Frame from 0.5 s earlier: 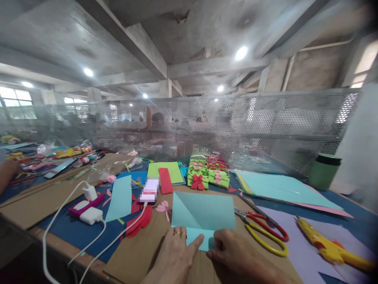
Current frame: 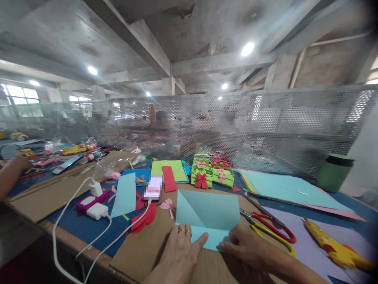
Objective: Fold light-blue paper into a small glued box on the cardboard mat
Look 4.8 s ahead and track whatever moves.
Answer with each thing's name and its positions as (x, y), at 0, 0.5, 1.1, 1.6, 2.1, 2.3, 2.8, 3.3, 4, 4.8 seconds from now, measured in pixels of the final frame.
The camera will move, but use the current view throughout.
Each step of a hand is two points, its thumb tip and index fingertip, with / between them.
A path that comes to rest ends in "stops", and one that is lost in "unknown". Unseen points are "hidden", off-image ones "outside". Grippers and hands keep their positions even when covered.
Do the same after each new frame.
left hand: (194, 248)/(204, 232) (190, 243)/(205, 232) (193, 246)/(205, 233) (194, 251)/(205, 232) (185, 240)/(197, 228) (183, 232)/(184, 234) (213, 247)/(205, 247) (202, 252)/(193, 252) unknown
right hand: (223, 247)/(236, 256) (227, 247)/(237, 250) (244, 249)/(255, 255) unknown

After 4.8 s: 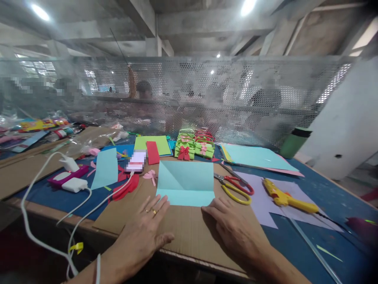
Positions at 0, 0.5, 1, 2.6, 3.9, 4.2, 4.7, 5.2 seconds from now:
light-blue folded paper sheet: (186, 184) (187, 185) (187, 184) (199, 192) (208, 202) (216, 208) (196, 195) (187, 200)
left hand: (173, 236)/(172, 202) (173, 238)/(171, 202) (156, 238)/(153, 203) (172, 230)/(171, 192) (180, 222)/(189, 228) (205, 252)/(211, 214) (206, 246)/(205, 210) (170, 215)/(179, 212)
right hand: (217, 217)/(206, 218) (185, 234)/(175, 206) (209, 229)/(202, 204) unknown

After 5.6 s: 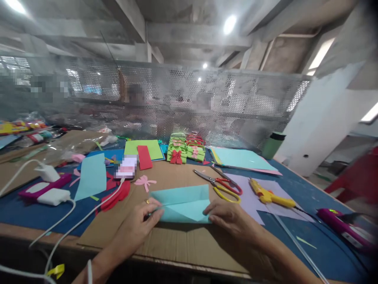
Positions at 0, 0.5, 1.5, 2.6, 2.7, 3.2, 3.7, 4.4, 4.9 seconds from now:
left hand: (162, 209)/(160, 223) (156, 206)/(163, 197) (154, 206)/(157, 196) (160, 210)/(180, 206) (161, 210)/(181, 206) (158, 209)/(181, 206) (152, 233)/(167, 210) (160, 228)/(167, 211) (163, 231)/(167, 211)
right hand: (209, 214)/(210, 224) (201, 204)/(202, 201) (207, 201)/(207, 198) (194, 227)/(190, 206) (191, 233)/(189, 209) (192, 230)/(189, 210) (192, 229)/(188, 209) (173, 213)/(174, 192) (173, 215)/(175, 192)

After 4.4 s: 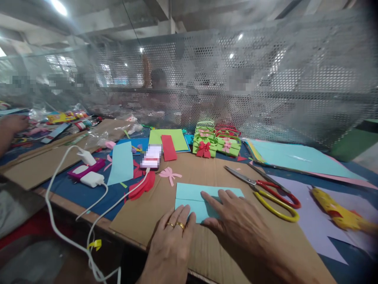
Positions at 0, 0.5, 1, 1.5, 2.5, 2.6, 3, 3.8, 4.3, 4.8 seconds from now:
left hand: (188, 233)/(195, 214) (191, 237)/(195, 214) (188, 235)/(194, 214) (196, 232)/(202, 215) (185, 230)/(201, 220) (185, 231)/(202, 221) (188, 226)/(201, 218) (218, 226)/(205, 225) (193, 219)/(184, 221) (162, 207)/(160, 207)
right hand: (202, 217)/(203, 193) (203, 220)/(204, 192) (203, 220)/(204, 193) (205, 220)/(207, 193) (258, 246)/(258, 246) (234, 255)/(233, 247) (239, 245)/(243, 249) (242, 237)/(241, 240) (242, 236)/(248, 246) (244, 235)/(249, 247)

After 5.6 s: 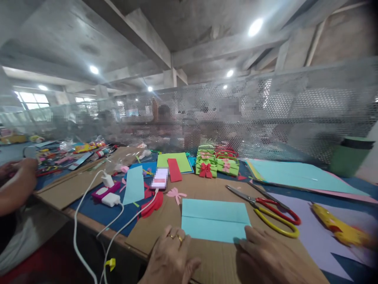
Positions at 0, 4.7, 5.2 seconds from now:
left hand: (199, 256)/(191, 239) (212, 239)/(209, 233) (213, 239)/(213, 232)

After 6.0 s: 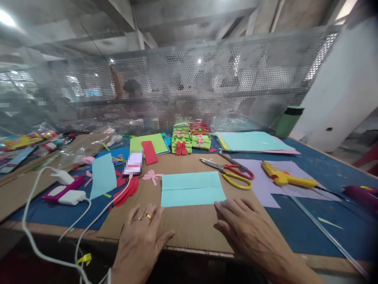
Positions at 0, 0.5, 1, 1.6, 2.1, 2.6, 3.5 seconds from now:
light-blue folded paper sheet: (192, 189) (191, 188) (194, 189) (191, 190) (190, 190) (191, 191) (189, 179)
left hand: (171, 227)/(164, 208) (211, 244)/(207, 206) (195, 223)/(198, 206) (206, 246)/(197, 206) (203, 200)/(198, 202) (167, 192)/(165, 191) (187, 163)/(181, 169)
right hand: (217, 219)/(218, 217) (217, 219)/(219, 217) (217, 208)/(225, 213) (213, 202)/(223, 206) (219, 199)/(228, 206) (221, 199)/(227, 204) (200, 175)/(202, 177)

